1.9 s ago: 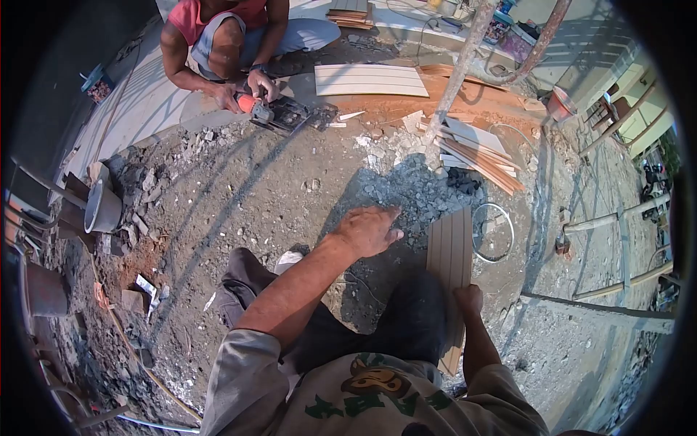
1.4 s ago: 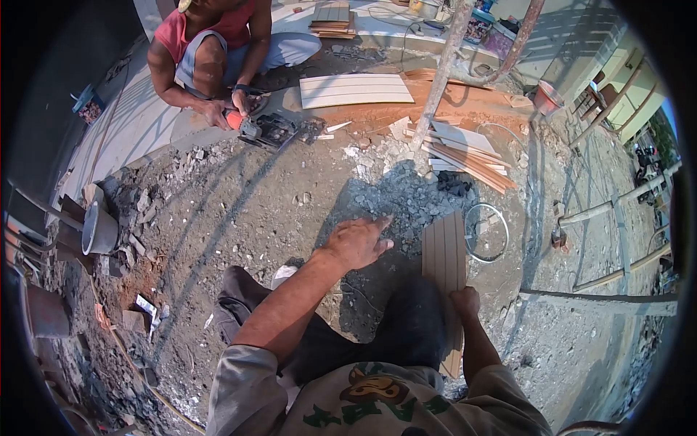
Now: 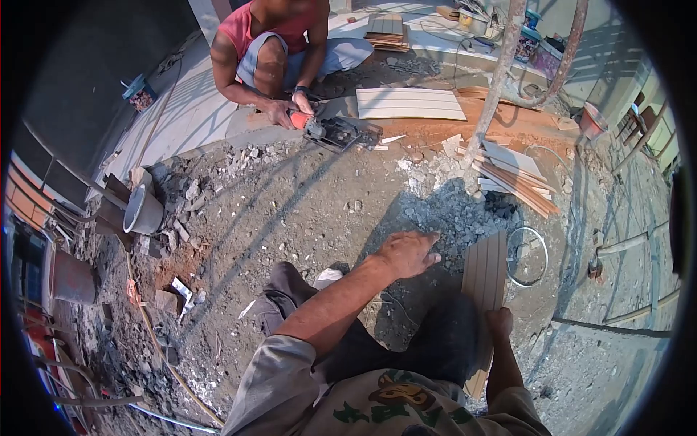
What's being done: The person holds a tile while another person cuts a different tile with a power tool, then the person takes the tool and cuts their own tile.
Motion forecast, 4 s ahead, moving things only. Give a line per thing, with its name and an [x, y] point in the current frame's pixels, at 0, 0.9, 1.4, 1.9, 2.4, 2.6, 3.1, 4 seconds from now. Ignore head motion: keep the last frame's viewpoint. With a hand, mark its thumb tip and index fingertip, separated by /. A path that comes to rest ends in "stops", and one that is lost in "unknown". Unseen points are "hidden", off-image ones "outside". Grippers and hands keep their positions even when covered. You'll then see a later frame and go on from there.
left hand: [436, 258]/[433, 235] [440, 259]/[437, 236] [440, 260]/[437, 236] [443, 265]/[441, 241] [423, 241]/[422, 251] [402, 231]/[404, 239] [427, 222]/[430, 227] [424, 238]/[417, 233]

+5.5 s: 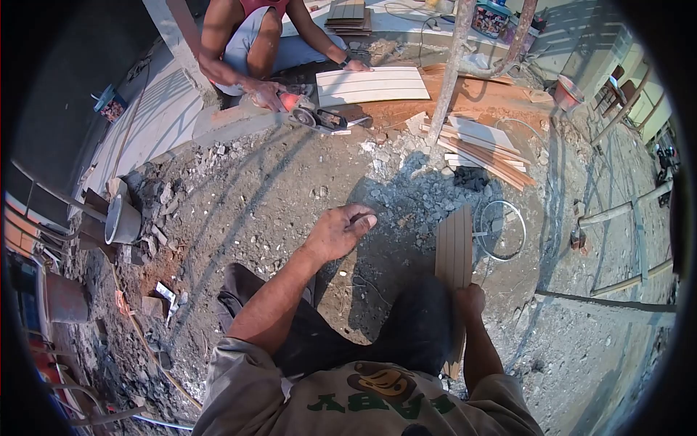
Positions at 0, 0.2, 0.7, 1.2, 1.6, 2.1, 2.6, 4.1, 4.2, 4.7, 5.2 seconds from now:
wood-look striped tile: [454, 276] [454, 275] [453, 274] [453, 273] [453, 273] [454, 272] [454, 273] [447, 278] [445, 277] [429, 278] [405, 258]
right hand: [461, 291]/[467, 291] [462, 290]/[467, 291] [461, 291]/[467, 292] [462, 292]/[467, 291] [463, 292]/[467, 291] [463, 291]/[468, 291] [462, 291]/[468, 293] [453, 289]/[457, 290] [452, 289]/[454, 292] [442, 297]/[447, 304] [415, 287]/[427, 301]

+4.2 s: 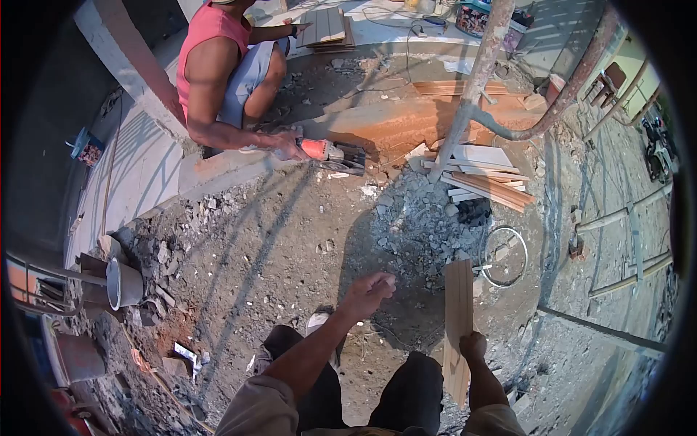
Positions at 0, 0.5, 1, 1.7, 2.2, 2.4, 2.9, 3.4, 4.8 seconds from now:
wood-look striped tile: [458, 327] [451, 358] [439, 380] [449, 170] [429, 108] [378, 71] outside outside [185, 56]
left hand: [390, 287]/[391, 284] [232, 280]/[244, 289] [191, 218]/[206, 232] [379, 172]/[380, 206] [366, 109]/[379, 157] [351, 66]/[362, 112] outside outside outside
right hand: [465, 339]/[467, 338] [462, 377]/[465, 377] [449, 411]/[456, 410] [537, 157]/[527, 177] [462, 67]/[475, 100] [350, 22]/[367, 52] [247, 12]/[237, 34] [152, 85]/[135, 113] [125, 193]/[126, 220]

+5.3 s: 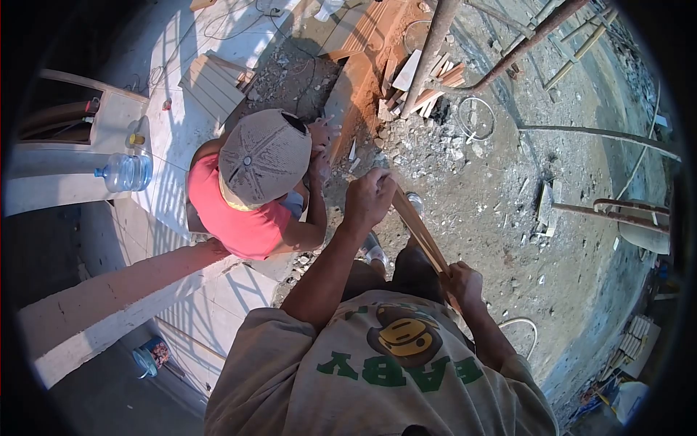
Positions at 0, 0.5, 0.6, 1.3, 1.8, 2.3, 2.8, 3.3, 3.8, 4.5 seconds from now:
wood-look striped tile: [419, 234] [418, 234] [417, 235] [440, 229] [451, 224] [459, 227] [455, 230] [449, 222] [434, 188] [393, 77]
left hand: [393, 178]/[390, 174] [391, 181]/[389, 177] [389, 181]/[387, 179] [377, 211]/[376, 210] [359, 213]/[359, 214] [354, 213]/[353, 213] [341, 217]/[341, 218] [335, 218]/[335, 219] [324, 196]/[325, 200] [326, 101]/[326, 112]
right hand: [441, 275]/[450, 276] [440, 276]/[449, 276] [440, 277]/[448, 277] [456, 259]/[462, 263] [466, 254]/[475, 261] [473, 257]/[480, 266] [468, 258]/[476, 264] [465, 255]/[474, 263] [450, 212]/[460, 218] [410, 86]/[421, 91]

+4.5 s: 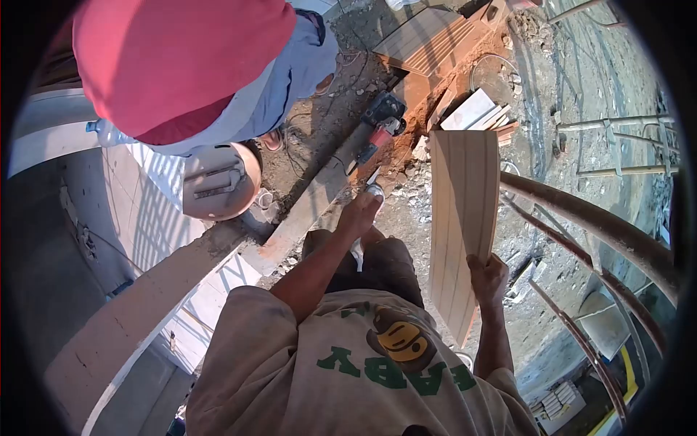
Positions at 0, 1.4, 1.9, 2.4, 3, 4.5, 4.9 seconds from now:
wood-look striped tile: [463, 229] [260, 142] [270, 147] [328, 124] [376, 113] [379, 123] [379, 122]
red angle grinder with black guide: [383, 129] [383, 126] [386, 130] [410, 177] [403, 192] [398, 167] [401, 149]
left hand: [379, 198]/[373, 197] [285, 133]/[290, 134] [292, 134]/[297, 136] [321, 99]/[338, 106] [362, 79]/[365, 86] [370, 94]/[362, 96] [378, 129]/[371, 127]
right hand: [472, 260]/[478, 266] [358, 150]/[373, 160] [369, 134]/[381, 139] [393, 188]/[405, 193] [382, 197]/[393, 207] [376, 171]/[387, 178] [381, 153]/[391, 159]

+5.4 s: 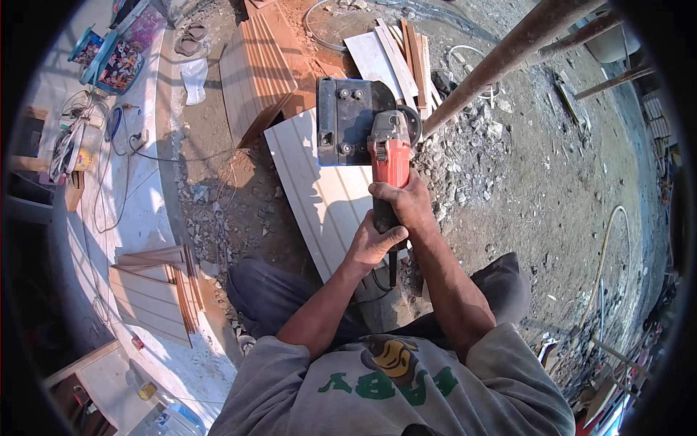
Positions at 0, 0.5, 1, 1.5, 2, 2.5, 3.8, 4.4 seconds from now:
red angle grinder with black guide: [388, 147] [387, 144] [392, 168] [384, 163] [388, 161] [382, 94] [359, 104] [357, 99]
left hand: [407, 233]/[400, 216] [406, 227]/[403, 216] [408, 246]/[387, 235] [406, 240]/[368, 237] [394, 235]/[390, 218] [325, 174]/[319, 182] [309, 184]/[304, 193] [305, 187]/[304, 197]
right hand: [377, 189]/[393, 179] [400, 167]/[390, 173] [409, 184]/[391, 191] [407, 170]/[385, 177] [378, 211]/[375, 203] [380, 140]/[389, 134] [364, 143]/[371, 133] [360, 139]/[372, 126]

